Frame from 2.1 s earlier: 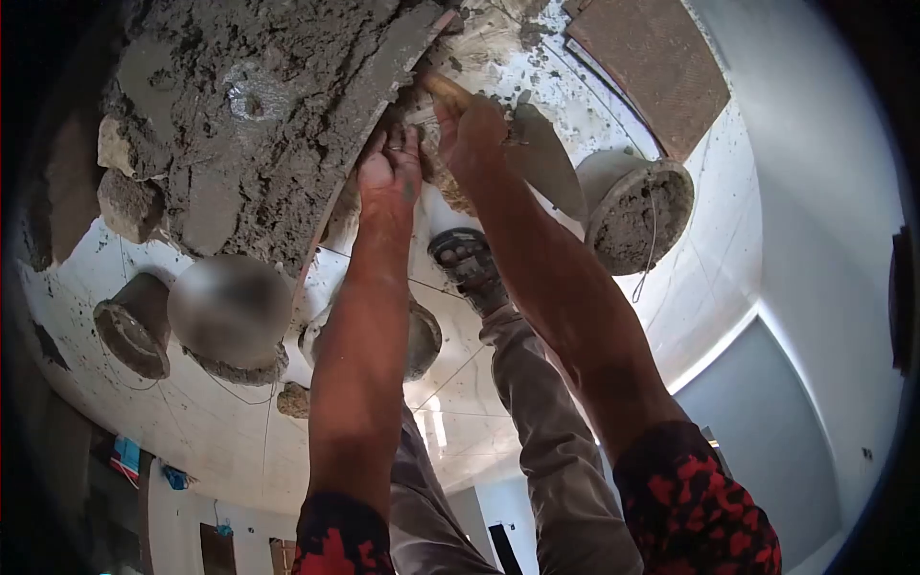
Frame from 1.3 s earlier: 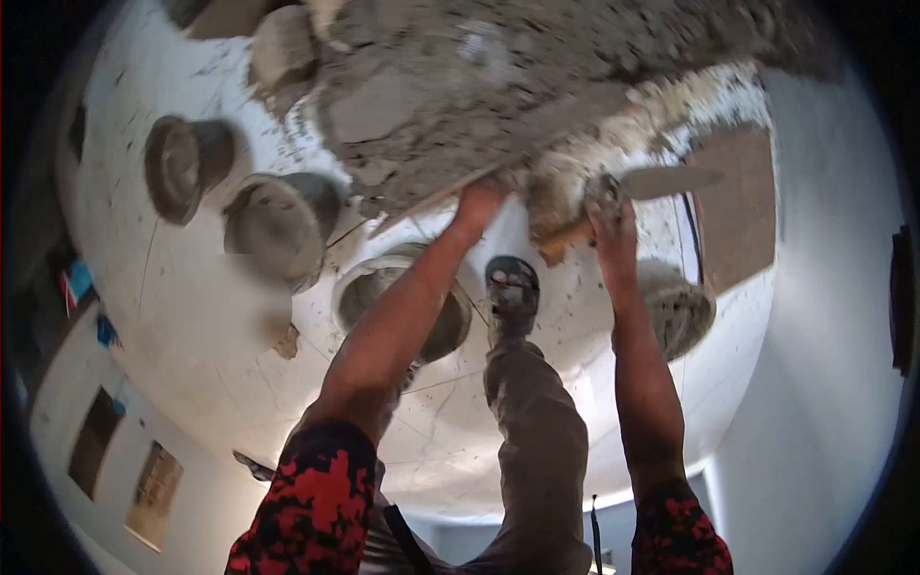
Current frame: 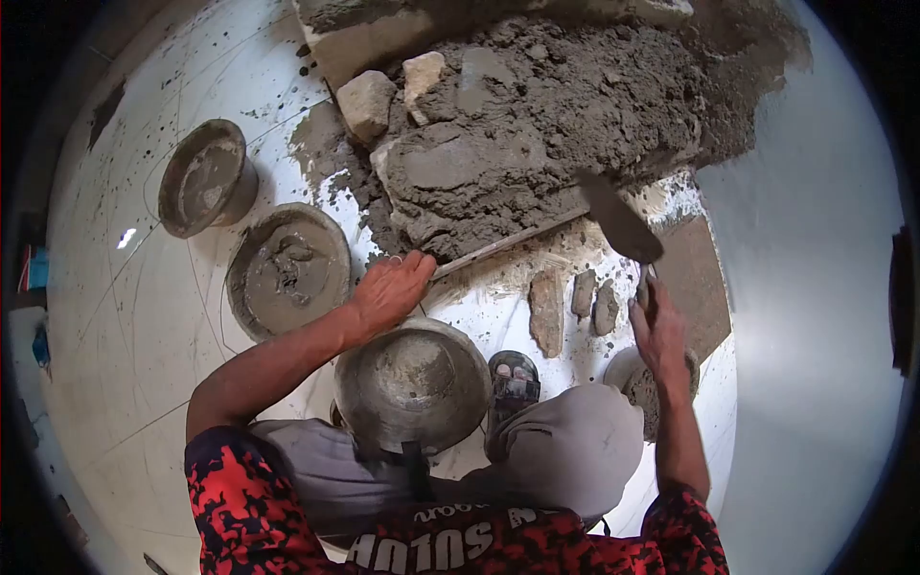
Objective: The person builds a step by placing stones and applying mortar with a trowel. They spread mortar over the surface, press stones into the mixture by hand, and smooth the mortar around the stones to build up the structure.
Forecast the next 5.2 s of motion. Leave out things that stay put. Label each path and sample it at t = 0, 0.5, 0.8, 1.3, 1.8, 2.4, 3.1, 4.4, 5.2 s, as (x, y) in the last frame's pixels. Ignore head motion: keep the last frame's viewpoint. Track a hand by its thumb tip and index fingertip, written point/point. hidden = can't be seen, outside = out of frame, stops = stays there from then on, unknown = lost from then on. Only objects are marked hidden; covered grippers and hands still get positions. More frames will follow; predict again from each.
wooden-handled masonry trowel: (632, 237) (532, 237) (501, 251) (470, 231) (525, 194) (594, 154) (611, 184) (346, 284) (446, 351)
bucket of wet mortar with wire handle: (289, 273) (289, 273) (289, 273) (289, 273) (289, 273) (289, 273) (289, 273) (282, 258) (238, 286)
left hand: (420, 285)/(416, 271) (408, 296)/(390, 284) (409, 297)/(396, 288) (411, 298)/(398, 290) (414, 298)/(396, 287) (410, 298)/(391, 285) (362, 243)/(361, 226) (254, 189)/(247, 190) (190, 327)/(193, 330)
right hand: (636, 306)/(648, 279) (592, 287)/(582, 251) (567, 294)/(549, 260) (529, 228)/(537, 218) (583, 180)/(601, 178) (655, 143)/(661, 143) (621, 250)/(625, 250) (369, 245)/(376, 241) (492, 370)/(481, 350)

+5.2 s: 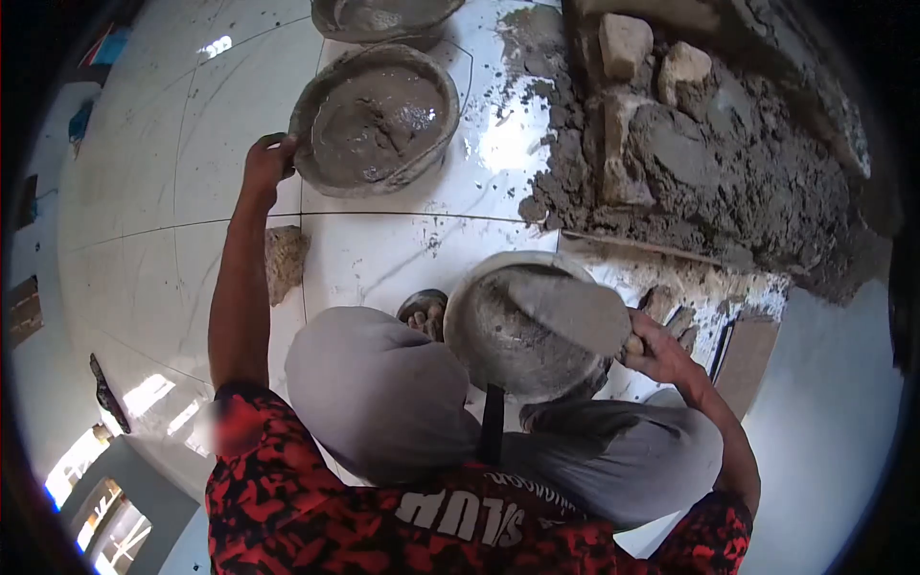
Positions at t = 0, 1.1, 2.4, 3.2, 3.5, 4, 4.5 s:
wooden-handled masonry trowel: (589, 316) (506, 288) (543, 201) (594, 112) (718, 69) (837, 263) (855, 232)
empty cement-stained bucket: (520, 329) hidden (241, 342) (232, 389) (232, 375) stops
right hand: (623, 358)/(623, 334) (543, 340)/(543, 309) (528, 234)/(551, 214) (619, 210)/(606, 162) (760, 138)/(727, 113) (814, 306)/(823, 297) (840, 251)/(846, 254)

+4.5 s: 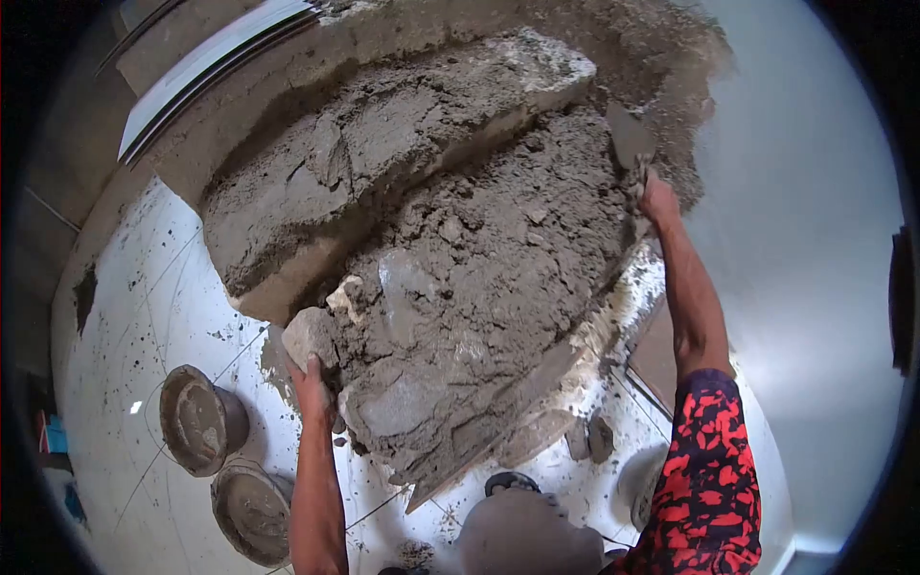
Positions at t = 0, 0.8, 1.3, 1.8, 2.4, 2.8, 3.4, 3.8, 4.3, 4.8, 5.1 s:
wooden-handled masonry trowel: (631, 147) (601, 176) (573, 209) (325, 376) (348, 393) (379, 368) (503, 192) (502, 216) (451, 277) (393, 303) (376, 357)
blocky grey-beige stone: (310, 338) (313, 336) (312, 334) (313, 340) (309, 335) (306, 330) (296, 336) (297, 334) (297, 334) (297, 335) (292, 347)
left hand: (311, 357)/(293, 346) (320, 352)/(293, 345) (319, 354)/(306, 346) (288, 340)/(289, 329) stops
right hand: (639, 187)/(646, 175) (598, 198)/(604, 192) (587, 247)/(588, 224) (383, 400)/(371, 399) (392, 412)/(394, 378) (447, 369)/(423, 346) (548, 225)/(544, 209) (532, 262)/(534, 241) (444, 293)/(447, 289) (394, 299)/(401, 295) (402, 393)/(408, 372)

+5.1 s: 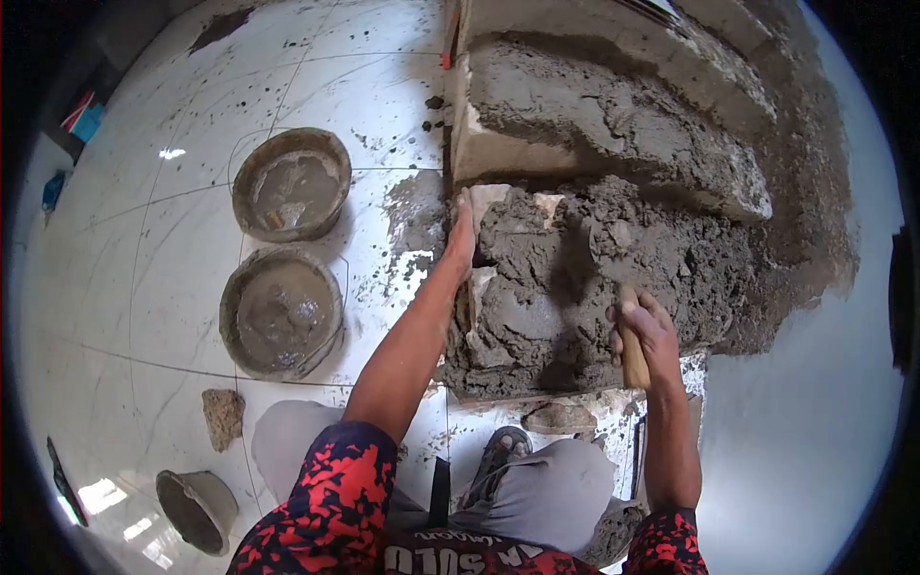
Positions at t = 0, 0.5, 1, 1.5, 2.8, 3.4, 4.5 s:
wooden-handled masonry trowel: (618, 266) (576, 271) (535, 248) (544, 246) (555, 297) (552, 223) (624, 246)
left hand: (465, 195)/(479, 193) (463, 217)/(478, 223) (464, 217)/(473, 220) (460, 214)/(469, 215) (458, 223)/(471, 221) (472, 222)/(463, 208) (477, 226)/(464, 212)
right hand: (629, 302)/(620, 293) (608, 331)/(594, 300) (586, 277)/(567, 252) (604, 268)/(592, 253) (598, 333)/(610, 319) (588, 254)/(605, 251) (623, 278)/(627, 271)

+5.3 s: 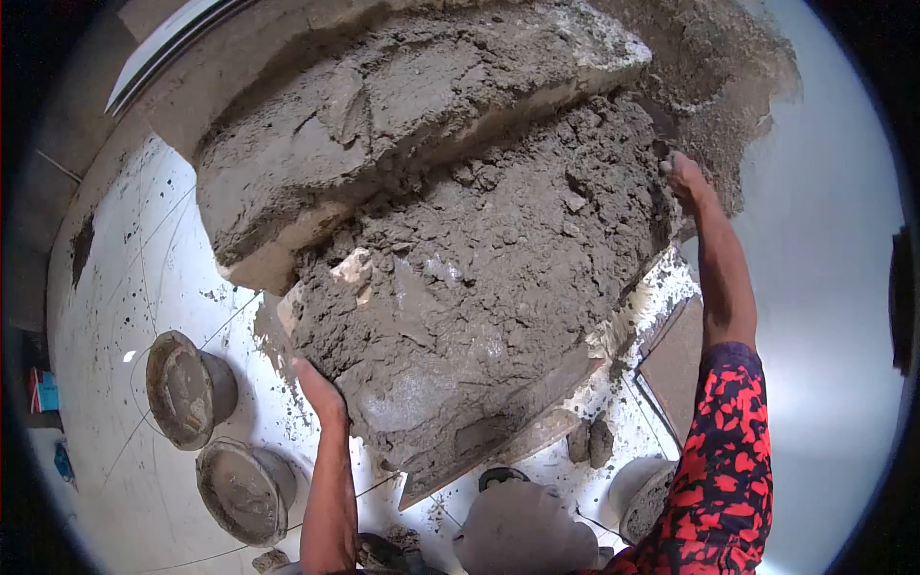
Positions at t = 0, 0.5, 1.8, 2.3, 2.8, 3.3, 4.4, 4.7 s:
wooden-handled masonry trowel: (663, 132) (640, 189) (444, 313) (311, 259) (318, 252) (302, 259) (345, 299) (328, 260)
left hand: (297, 356)/(302, 348) (294, 354)/(302, 339) (265, 312)/(284, 300) (261, 305)/(288, 284) (260, 304)/(275, 292) (260, 295)/(273, 287) (266, 302)/(275, 290) (262, 305)/(273, 295)
right hand: (663, 164)/(672, 166) (660, 235)/(668, 225) (487, 327)/(480, 344) (364, 281)/(353, 252) (376, 265)/(365, 236) (334, 261)/(332, 237) (378, 344)/(393, 328) (386, 319)/(400, 297)

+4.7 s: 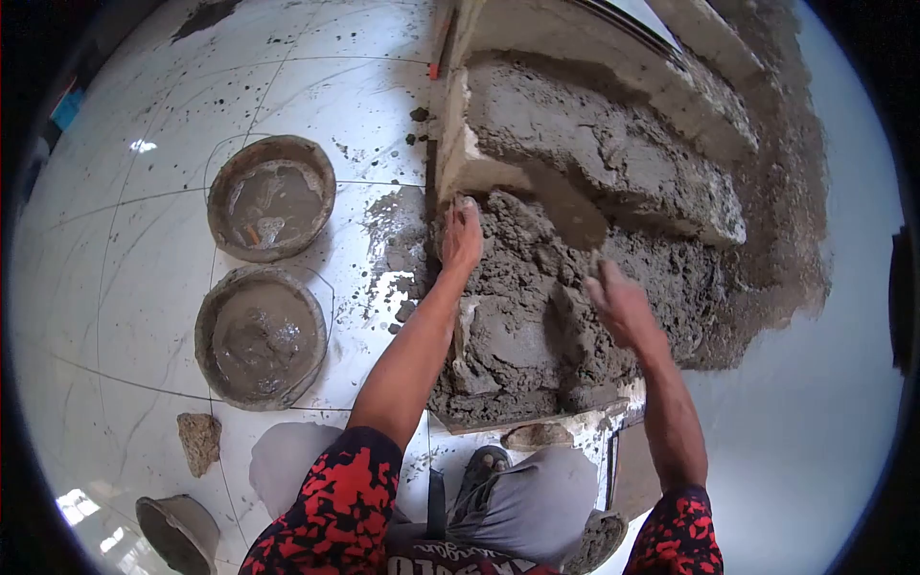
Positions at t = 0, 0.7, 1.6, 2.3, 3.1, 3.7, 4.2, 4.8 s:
wooden-handled masonry trowel: (579, 221) (553, 230) (606, 272) (594, 286) (591, 298) (577, 253) (587, 244) (569, 270)
left hand: (470, 200)/(456, 198) (470, 202)/(452, 196) (476, 205)/(453, 198) (469, 217)/(453, 211) (466, 222)/(471, 222) (460, 227)/(463, 224) (464, 234)/(465, 233) (466, 223)/(465, 223)
right hand: (597, 280)/(601, 275) (585, 255)/(588, 254) (620, 316)/(625, 322) (600, 314)/(608, 310) (620, 346)/(627, 331) (595, 300)/(613, 283) (605, 319)/(617, 298) (590, 301)/(597, 291)

